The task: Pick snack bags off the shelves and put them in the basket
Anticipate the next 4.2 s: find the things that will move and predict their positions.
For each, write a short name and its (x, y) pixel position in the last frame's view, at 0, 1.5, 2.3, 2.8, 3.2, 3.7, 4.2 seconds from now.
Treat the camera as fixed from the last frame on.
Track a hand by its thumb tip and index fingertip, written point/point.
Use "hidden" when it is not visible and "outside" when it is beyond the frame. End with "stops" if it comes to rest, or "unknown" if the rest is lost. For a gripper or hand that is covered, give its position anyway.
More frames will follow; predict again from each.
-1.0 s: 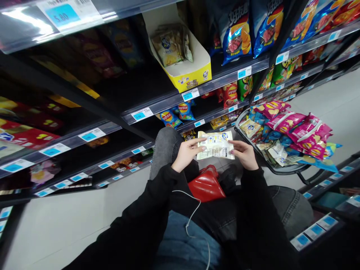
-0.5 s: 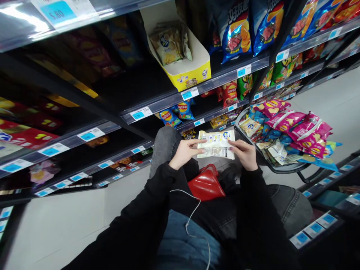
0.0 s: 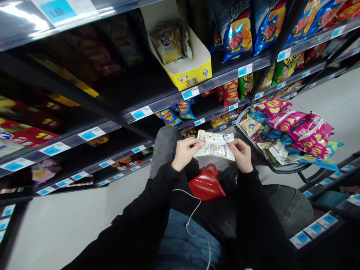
small white and yellow snack bag: (215, 146) (216, 146) (219, 156) (216, 143) (216, 143) (242, 137) (266, 135)
left hand: (203, 144)/(205, 143) (206, 145)/(200, 141) (208, 156)/(205, 157) (200, 141)/(202, 141) (205, 145)/(200, 142) (209, 150)/(208, 149) (199, 150)/(200, 151)
right hand: (229, 145)/(229, 148) (228, 145)/(237, 143) (231, 154)/(230, 154) (235, 148)/(228, 146) (227, 145)/(228, 146) (254, 139)/(256, 144) (271, 136)/(272, 137)

